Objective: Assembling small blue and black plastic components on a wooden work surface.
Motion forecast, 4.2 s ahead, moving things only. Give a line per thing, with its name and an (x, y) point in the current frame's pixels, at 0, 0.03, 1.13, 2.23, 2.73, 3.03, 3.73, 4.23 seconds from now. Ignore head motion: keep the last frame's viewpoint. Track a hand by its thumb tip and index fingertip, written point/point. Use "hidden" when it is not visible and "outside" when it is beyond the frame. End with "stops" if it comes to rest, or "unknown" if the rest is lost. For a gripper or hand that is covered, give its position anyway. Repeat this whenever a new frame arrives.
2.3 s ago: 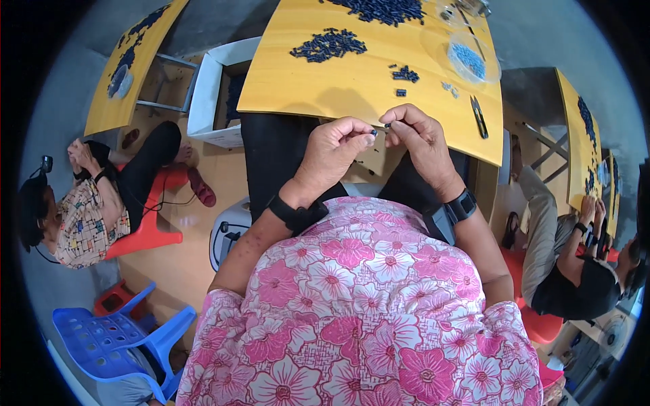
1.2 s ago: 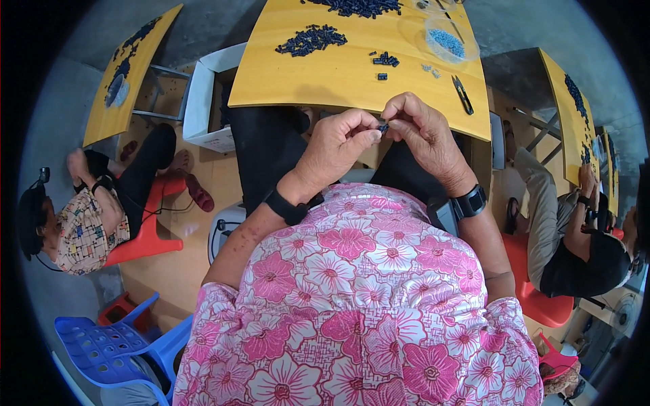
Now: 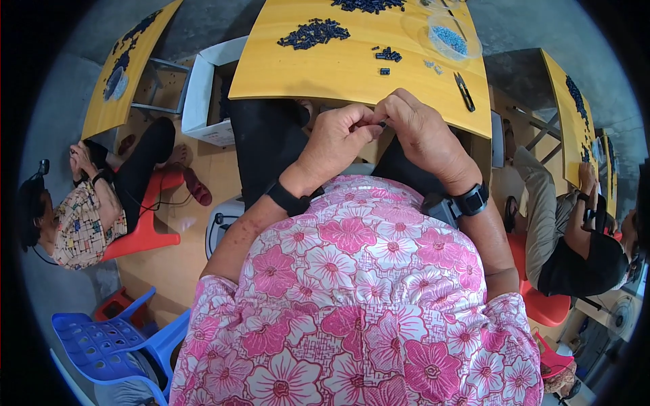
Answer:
small black plastic stem: hidden hidden (376, 115) (375, 118) (372, 120) (369, 114) (358, 89) (354, 92)
left hand: (373, 131)/(376, 125) (373, 131)/(376, 125) (367, 120)/(372, 125) (368, 122)/(375, 127) (365, 122)/(375, 124) (362, 117)/(372, 119) (352, 94)/(349, 89) (348, 95)/(346, 91)
right hand: (392, 125)/(381, 115) (392, 126)/(380, 116) (388, 115)/(374, 109) (382, 115)/(371, 110) (379, 119)/(371, 113) (377, 118)/(367, 107) (364, 92)/(356, 85) (361, 88)/(354, 85)

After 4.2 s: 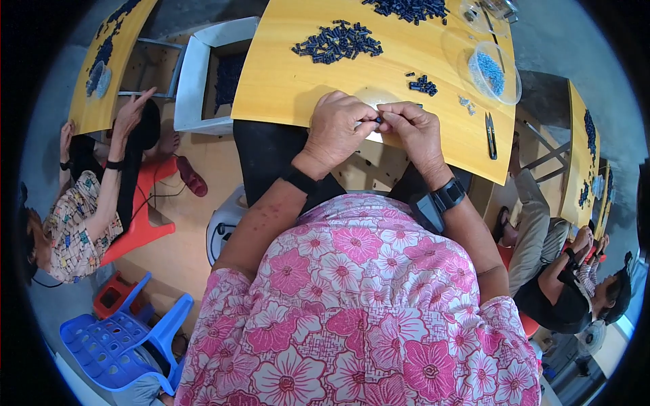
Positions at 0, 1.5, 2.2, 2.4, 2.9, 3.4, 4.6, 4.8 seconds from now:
left hand: (372, 123)/(370, 118) (373, 120)/(369, 103) (374, 125)/(371, 108) (375, 126)/(371, 112) (373, 124)/(371, 111) (375, 126)/(378, 124) (391, 148)/(395, 145) (392, 148)/(396, 145)
right hand: (387, 117)/(380, 111) (328, 114)/(327, 80) (328, 132)/(325, 95) (328, 133)/(325, 96) (329, 135)/(326, 95) (391, 131)/(381, 110) (512, 184)/(522, 176) (502, 190)/(510, 186)

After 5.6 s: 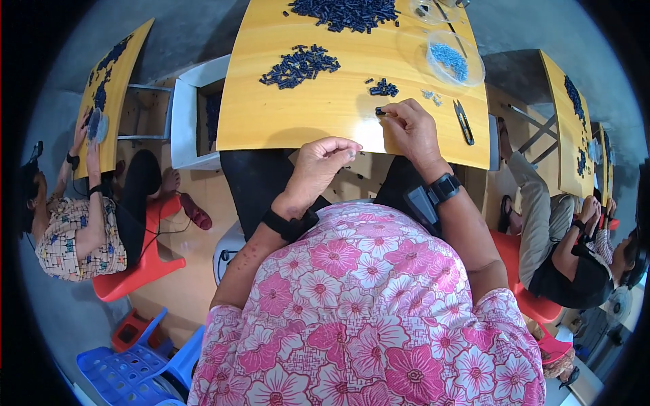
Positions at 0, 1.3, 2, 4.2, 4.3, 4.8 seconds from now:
short black plastic sleeve: (381, 113) (375, 140) (370, 147) stops
right hand: (389, 121)/(386, 114) (379, 145)/(377, 140) (377, 149)/(373, 142) (440, 112)/(440, 109) stops

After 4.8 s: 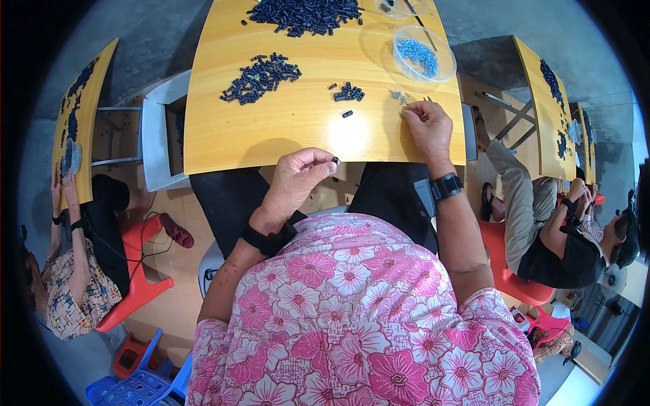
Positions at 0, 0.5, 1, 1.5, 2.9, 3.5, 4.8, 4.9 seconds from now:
short black plastic sleeve: (335, 159) (335, 159) (335, 160) (338, 158) (331, 161) (309, 148) (316, 159) (317, 160)
left hand: (330, 167)/(334, 164) (331, 166)/(335, 164) (331, 166)/(335, 165) (335, 164)/(340, 162) (330, 168)/(334, 165) (307, 157)/(310, 151) (313, 167)/(317, 160) (314, 167)/(317, 160)
right hand: (408, 113)/(410, 111) (409, 111)/(410, 111) (406, 110)/(407, 110) (352, 148)/(348, 140) (344, 168)/(335, 160) (300, 103)/(293, 96) (313, 133)/(312, 129) (314, 133)/(313, 129)

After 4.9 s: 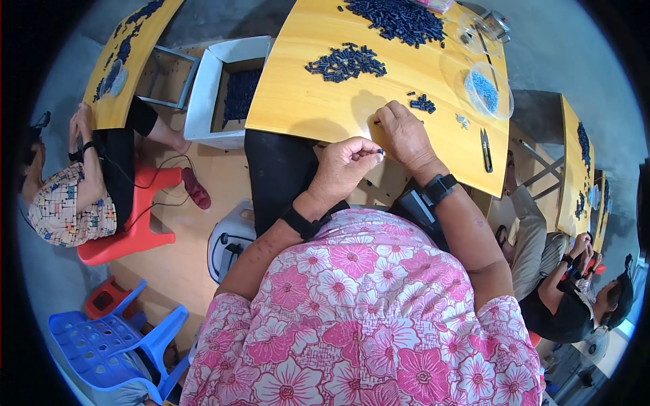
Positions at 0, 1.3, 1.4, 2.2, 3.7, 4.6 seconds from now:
short black plastic sleeve: (380, 152) (388, 150) (388, 150) (392, 158) stops
small black plastic stem: (377, 122) (389, 146) (389, 146) (403, 147) (395, 150) (394, 154)
right hand: (382, 129)/(381, 125) (397, 148)/(390, 141) (397, 148)/(390, 141) (407, 147)/(400, 143) (403, 159)/(396, 143) (398, 160)/(397, 148)

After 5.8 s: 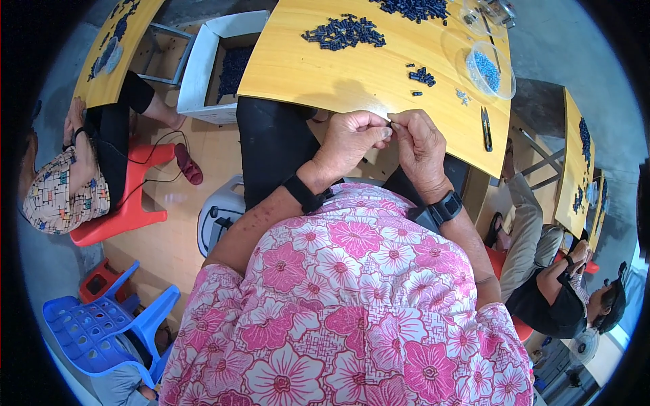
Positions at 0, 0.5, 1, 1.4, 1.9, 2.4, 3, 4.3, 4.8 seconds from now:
short black plastic sleeve: hidden (385, 125) (387, 126) (388, 130) (384, 127) (385, 120) (380, 105) hidden hidden
small black plastic stem: (390, 124) (388, 122) (390, 123) (389, 126) (386, 124) (387, 117) (382, 104) hidden hidden
left hand: (387, 130)/(389, 132) (383, 128)/(386, 130) (383, 128)/(388, 129) (384, 133)/(388, 132) (380, 128)/(384, 130) (381, 122)/(386, 123) (373, 109)/(372, 104) (370, 110)/(368, 102) (373, 113)/(366, 97)
right hand: (400, 133)/(394, 117) (396, 129)/(389, 116) (397, 126)/(390, 117) (393, 126)/(389, 125) (395, 130)/(387, 123) (396, 125)/(385, 114) (388, 112)/(383, 101) (337, 81)/(339, 67) (334, 87)/(338, 70)

